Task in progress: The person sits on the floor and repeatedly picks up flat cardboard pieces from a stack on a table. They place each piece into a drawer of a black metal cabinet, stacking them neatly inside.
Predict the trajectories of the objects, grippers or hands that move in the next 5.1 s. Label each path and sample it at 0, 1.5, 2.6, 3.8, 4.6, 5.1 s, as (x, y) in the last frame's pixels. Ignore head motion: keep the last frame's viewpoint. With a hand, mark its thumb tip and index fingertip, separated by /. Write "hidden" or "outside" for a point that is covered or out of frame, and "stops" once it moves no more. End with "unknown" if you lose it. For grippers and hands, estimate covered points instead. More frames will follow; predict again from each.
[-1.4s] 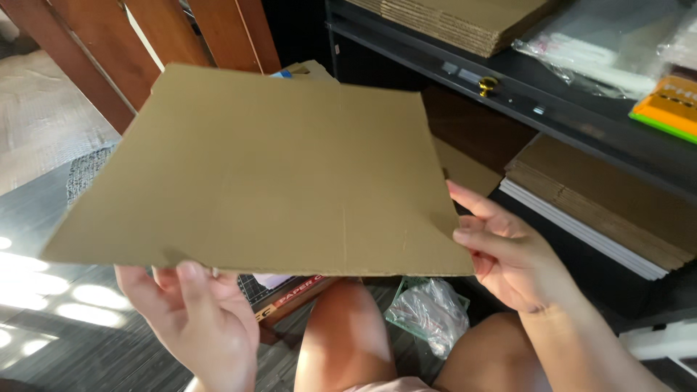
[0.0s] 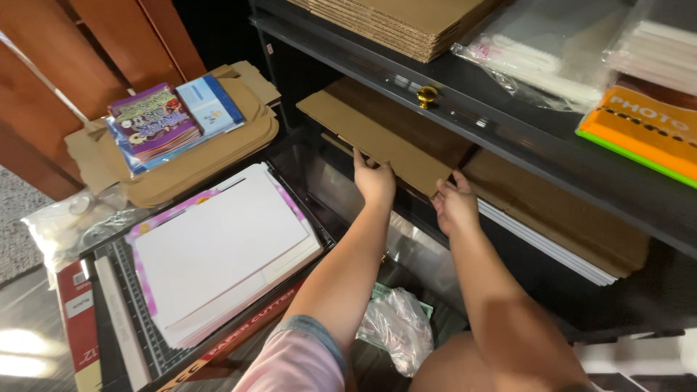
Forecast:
flat brown cardboard sheet: (392, 131) (404, 141) (399, 148) (382, 158) stops
flat brown cardboard sheet: (408, 11) (408, 11) (408, 11) (408, 11) outside outside
left hand: (382, 159)/(353, 150) (399, 168)/(372, 157) (406, 208)/(405, 201) (312, 82)/(317, 80) (366, 43)/(365, 29) (359, 28)/(359, 16)
right hand: (437, 176)/(458, 168) (433, 204)/(440, 191) (436, 198)/(446, 187) (423, 39)/(427, 33) (438, 1)/outside outside

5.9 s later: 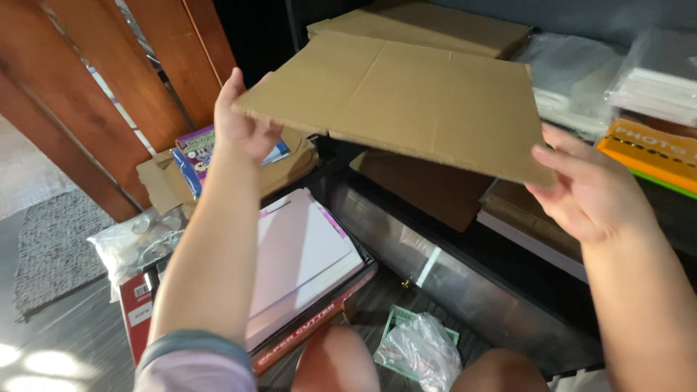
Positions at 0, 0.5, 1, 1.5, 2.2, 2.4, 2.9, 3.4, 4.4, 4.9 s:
flat brown cardboard sheet: (403, 100) (354, 212) (359, 246) (412, 170) (426, 161) (424, 164) (424, 170) (426, 170) (429, 169) (422, 177)
left hand: (242, 77)/(275, 80) (189, 213)/(215, 175) (221, 253)/(229, 230) (320, 164)/(345, 173) (402, 183)/(386, 173) (407, 187)/(392, 180) (408, 193)/(388, 188) (423, 198)/(399, 191) (425, 183)/(408, 186) (360, 136)/(345, 128)
right hand: (538, 158)/(526, 128) (554, 281)/(525, 232) (500, 296)/(483, 271) (486, 227)/(487, 215) (468, 199)/(479, 201) (460, 209)/(479, 205) (442, 232)/(459, 213) (449, 225)/(465, 209) (451, 223)/(463, 216) (433, 132)/(429, 129)

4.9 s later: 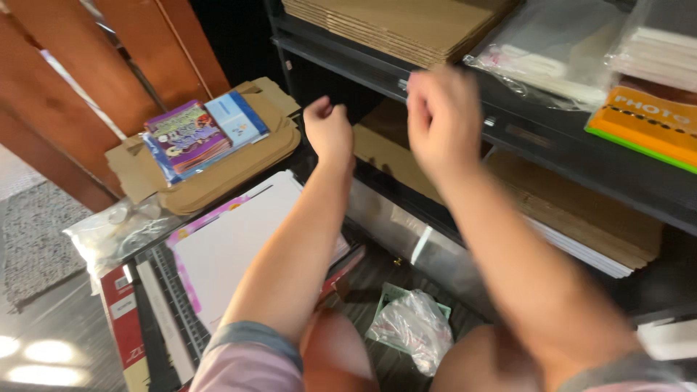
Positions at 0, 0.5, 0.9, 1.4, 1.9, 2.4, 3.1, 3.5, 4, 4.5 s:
flat brown cardboard sheet: (403, 17) (403, 17) (403, 17) outside outside (355, 41) (220, 178) (353, 144) (401, 132) (406, 145)
left hand: (341, 110)/(326, 101) (332, 108)/(332, 104) (333, 122)/(336, 117) (344, 98)/(344, 90) (321, 23)/(324, 40) (279, 76)/(267, 64) (211, 255)/(169, 256) (334, 178)/(291, 174) (396, 164)/(359, 153) (402, 178)/(367, 166)
right hand: (415, 103)/(411, 100) (427, 53)/(433, 43) (436, 47)/(444, 53) outside/(467, 8) (465, 38)/(484, 30) (465, 104)/(472, 80) (399, 205)/(388, 180) (463, 205)/(460, 186) (456, 187)/(470, 174) (443, 194)/(461, 185)

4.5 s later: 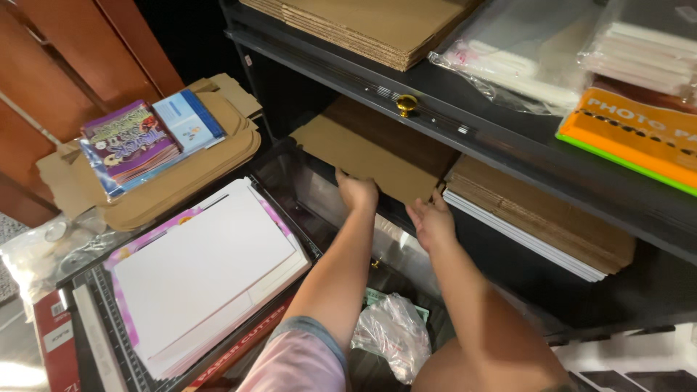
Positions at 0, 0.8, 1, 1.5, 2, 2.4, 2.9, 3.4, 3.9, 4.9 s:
flat brown cardboard sheet: (376, 147) (386, 145) (390, 144) (390, 144) (369, 170) stops
flat brown cardboard sheet: (370, 17) (370, 17) (370, 17) (370, 17) (370, 17) (370, 17) (370, 17) outside outside (190, 120)
left hand: (373, 182)/(337, 169) (382, 186)/(353, 168) (385, 181)/(355, 165) (392, 179)/(358, 163) (374, 179)/(363, 167) (331, 140)/(325, 137) (312, 147)/(315, 145) (325, 116)/(328, 110) (307, 36)/(310, 43) (184, 219)/(85, 204)
right hand: (417, 198)/(437, 188) (416, 206)/(440, 193) (418, 204)/(441, 192) (413, 200)/(436, 186) (414, 198)/(416, 195) (397, 83)/(388, 66) (392, 53)/(417, 26) (417, 25)/(433, 17) (410, 38)/(445, 22) (386, 210)/(394, 153)

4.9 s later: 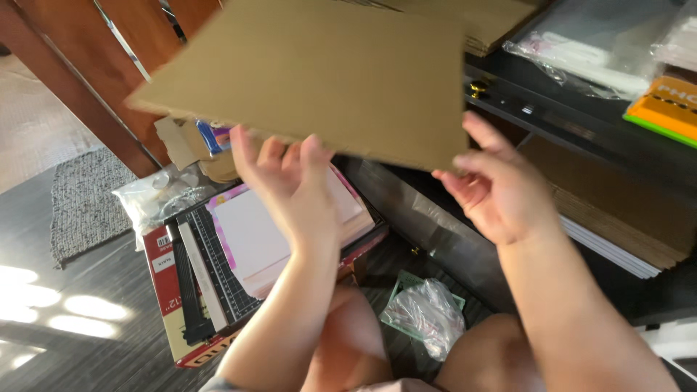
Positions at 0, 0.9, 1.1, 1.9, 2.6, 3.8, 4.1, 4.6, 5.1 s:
flat brown cardboard sheet: (327, 76) (383, 128) (407, 124) (437, 124) (447, 131) (439, 139) stops
flat brown cardboard sheet: (490, 16) (490, 16) (490, 16) (490, 16) (490, 16) (490, 16) (490, 16) (490, 16) outside
stack of flat brown cardboard sheets: (487, 27) (487, 27) (487, 27) (487, 27) (487, 27) (487, 27) (487, 27) (487, 27) (415, 4)
left hand: (313, 151)/(242, 136) (390, 170)/(338, 156) (412, 165)/(366, 151) (427, 161)/(406, 150) (442, 167)/(421, 157) (430, 153)/(409, 146) (413, 133)/(404, 125) (395, 126)/(390, 120) (390, 134)/(388, 129)
right hand: (460, 167)/(468, 124) (479, 204)/(482, 183) (485, 200)/(492, 181) (464, 181)/(486, 169) (465, 187)/(484, 175) (462, 175)/(462, 170) (482, 66)/(474, 53) (471, 42)/(467, 37) (469, 58)/(464, 54)

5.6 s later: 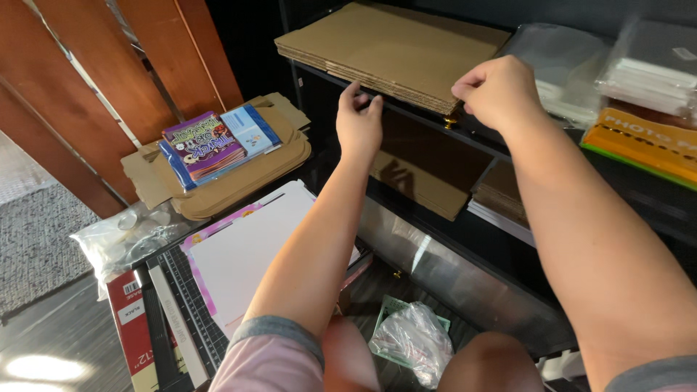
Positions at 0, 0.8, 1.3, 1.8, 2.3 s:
flat brown cardboard sheet: (392, 46) (393, 43) (387, 39) (381, 76) (307, 89)
stack of flat brown cardboard sheets: (390, 58) (391, 60) (468, 53) stops
left hand: (379, 101)/(361, 87) (392, 90)/(368, 78) (360, 83)/(368, 87) (319, 103)/(294, 85) (252, 148)/(200, 142)
right hand: (461, 94)/(456, 103) (429, 108)/(448, 79) (439, 85)/(436, 83) (468, 127)/(491, 111) (441, 148)/(448, 120)

